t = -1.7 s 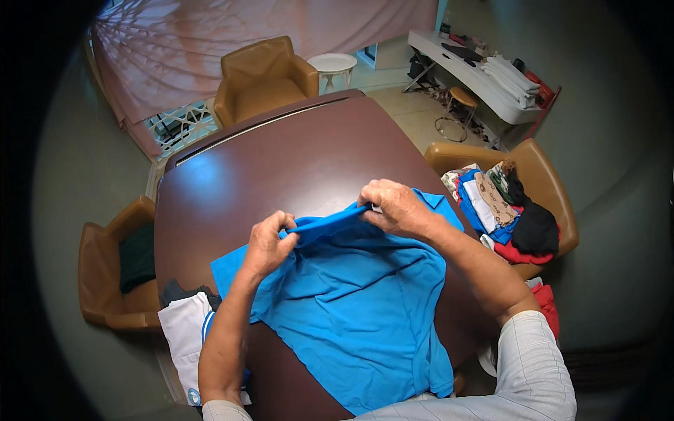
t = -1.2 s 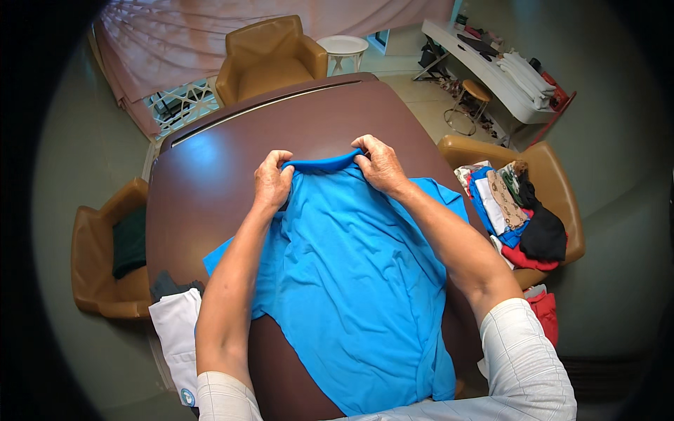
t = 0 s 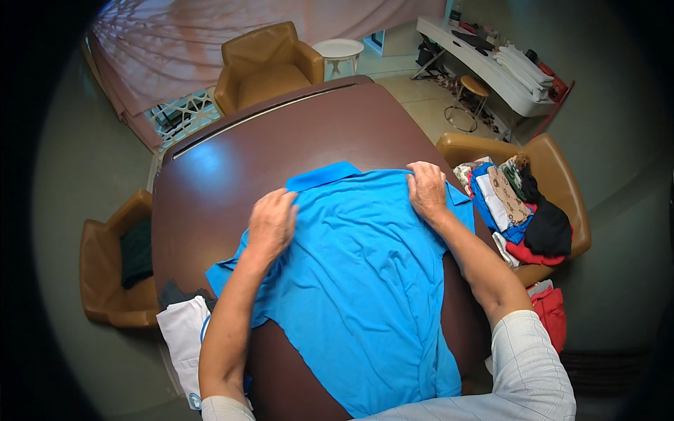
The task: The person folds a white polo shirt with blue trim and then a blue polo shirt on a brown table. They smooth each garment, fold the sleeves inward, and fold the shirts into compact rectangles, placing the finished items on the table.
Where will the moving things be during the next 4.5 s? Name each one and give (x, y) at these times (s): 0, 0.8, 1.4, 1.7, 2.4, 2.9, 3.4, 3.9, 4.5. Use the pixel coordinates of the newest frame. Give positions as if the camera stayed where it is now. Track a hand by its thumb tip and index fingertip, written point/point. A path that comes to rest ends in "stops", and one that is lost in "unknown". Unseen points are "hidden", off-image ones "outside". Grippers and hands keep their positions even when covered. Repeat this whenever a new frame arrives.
blue polo shirt: (353, 279) (359, 274) (350, 273) (346, 276) (352, 279) (364, 287) (368, 281) (359, 278) (351, 281)
right hand: (408, 178)/(408, 168) (443, 193)/(449, 174) (420, 362)/(418, 346) (420, 371)/(425, 357) (469, 340)/(470, 334) (487, 314)/(487, 306) (442, 295)/(449, 272) (417, 257)/(422, 233) (400, 211)/(404, 192)

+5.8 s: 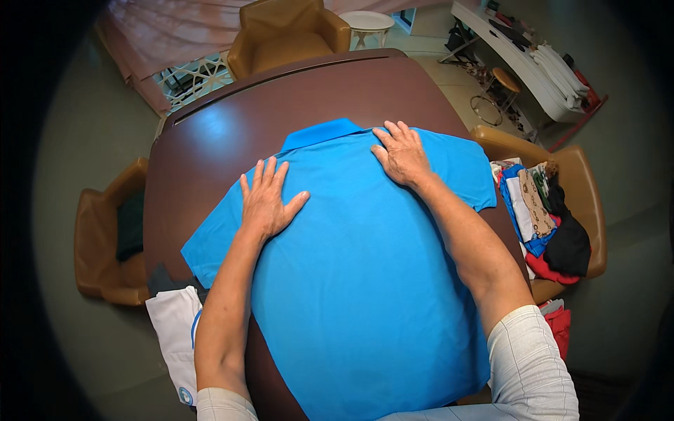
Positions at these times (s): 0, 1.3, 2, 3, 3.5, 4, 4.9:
blue polo shirt: (358, 258) (366, 265) (366, 265) (366, 265) (366, 265) (355, 272) (355, 267)
brown tabletop cover: (321, 200) (321, 200) (313, 215) (319, 217) (335, 223) (325, 220) (325, 220)
left hand: (306, 196)/(282, 164) (304, 393)/(280, 374) (196, 403)/(188, 400) (189, 388)/(190, 388) (190, 404)/(178, 399) (311, 402)/(292, 391) (366, 348)/(352, 325)
right hand: (373, 148)/(377, 128) (504, 271)/(518, 254) (515, 264)/(520, 260) (515, 260)/(521, 262) (509, 297)/(521, 286) (497, 342)/(506, 333) (432, 305)/(446, 278)

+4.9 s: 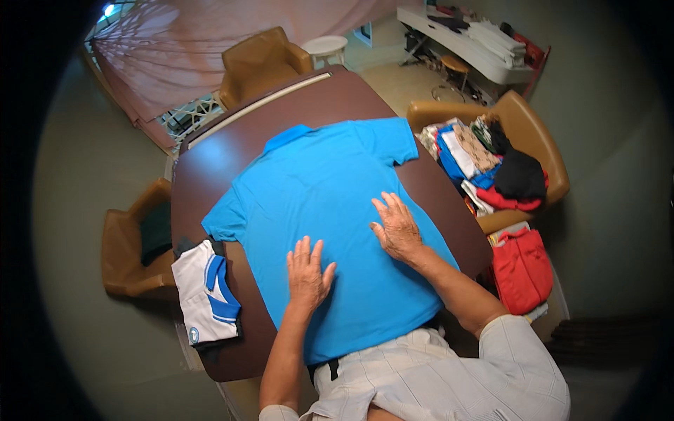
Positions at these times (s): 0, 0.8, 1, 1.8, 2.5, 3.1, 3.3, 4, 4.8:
left hand: (331, 266)/(315, 244) (307, 182)/(294, 166) (310, 179)/(297, 162) (241, 201)/(232, 189) (257, 227)/(240, 210) (250, 217)/(234, 201) (254, 212)/(238, 194) (367, 229)/(361, 197) (363, 225)/(357, 192)
right hand: (376, 226)/(378, 201) (313, 167)/(315, 149) unknown

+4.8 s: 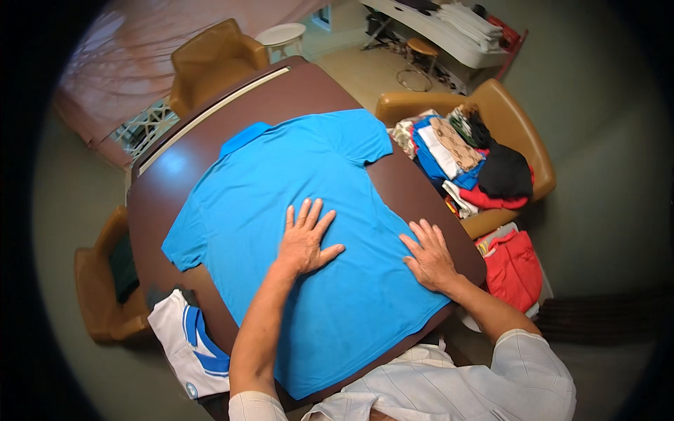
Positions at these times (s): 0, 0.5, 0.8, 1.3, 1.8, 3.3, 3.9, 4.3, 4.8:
blue polo shirt: (309, 240) (296, 241) (295, 246) (290, 246) (290, 240) (308, 240) (300, 238) (299, 236) (314, 239)
left hand: (342, 248)/(331, 210) (336, 326)/(317, 300) (344, 365)/(325, 345) (317, 383)/(297, 386) (312, 385)/(307, 386) (355, 363)/(352, 350) (365, 363)/(363, 346) (368, 369)/(368, 350) (365, 370)/(361, 355)
right hand: (407, 259)/(405, 235) (351, 288)/(337, 268) (351, 282)/(338, 266) (200, 258)/(186, 244) (189, 248)/(189, 246) (279, 183)/(279, 164) (213, 180)/(220, 174) (213, 166)/(218, 163) (271, 237)/(267, 231)

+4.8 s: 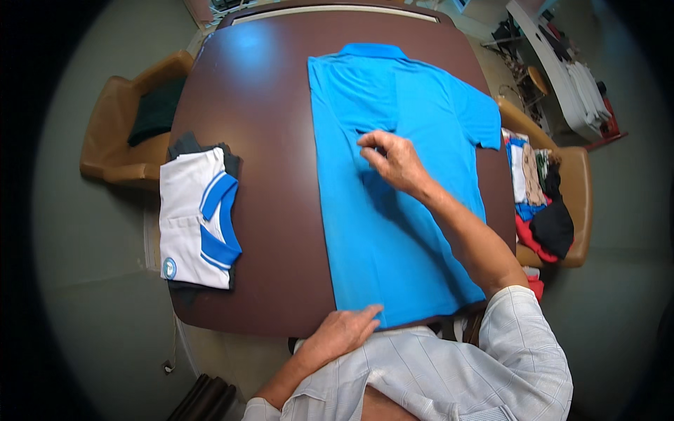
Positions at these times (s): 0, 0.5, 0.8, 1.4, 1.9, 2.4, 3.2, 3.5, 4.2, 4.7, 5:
blue polo shirt: (398, 177) (403, 189) (400, 187) (402, 183) (390, 176) (386, 170) (388, 165) (391, 166) stops
left hand: (377, 326)/(379, 310) (339, 301)/(341, 285) (358, 288)/(359, 261) (347, 200)/(345, 169) (345, 140)/(342, 115) (310, 87)/(314, 69) (306, 70)/(302, 65) (313, 73)/(304, 65) (310, 73)/(301, 62) (317, 82)/(308, 66) (336, 139)/(334, 106)
right hand: (363, 151)/(361, 143) (365, 312)/(362, 304) (369, 313)/(366, 305) (368, 240)/(369, 219) (391, 102)/(400, 93) (382, 85)/(388, 81) (334, 122)/(334, 118) (329, 135)/(328, 131) (327, 142)/(323, 139) (363, 145)/(362, 119) (379, 137)/(379, 123)

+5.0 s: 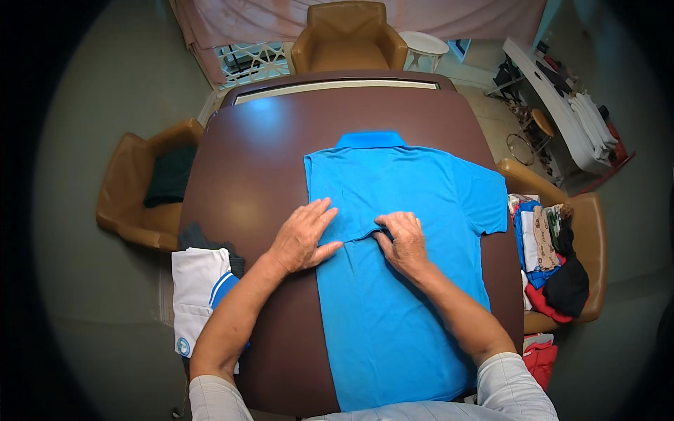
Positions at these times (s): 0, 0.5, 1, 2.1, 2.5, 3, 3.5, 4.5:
blue polo shirt: (395, 263) (396, 266) (396, 265) (396, 266) (403, 262) (407, 260) (412, 282) (391, 292)
left hand: (336, 242)/(333, 209) (320, 238)/(328, 226) (326, 231)/(328, 215) (409, 200)/(407, 171) (424, 149)/(423, 155) (378, 135)/(418, 154) (398, 168)/(378, 161) (357, 161)/(350, 163)
right hand: (381, 235)/(379, 222) (393, 232)/(388, 225) (387, 237)/(385, 217) (488, 184)/(492, 189) (501, 177)/(505, 177) (417, 200)/(426, 176) (475, 345)/(490, 328) (451, 397)/(454, 398)

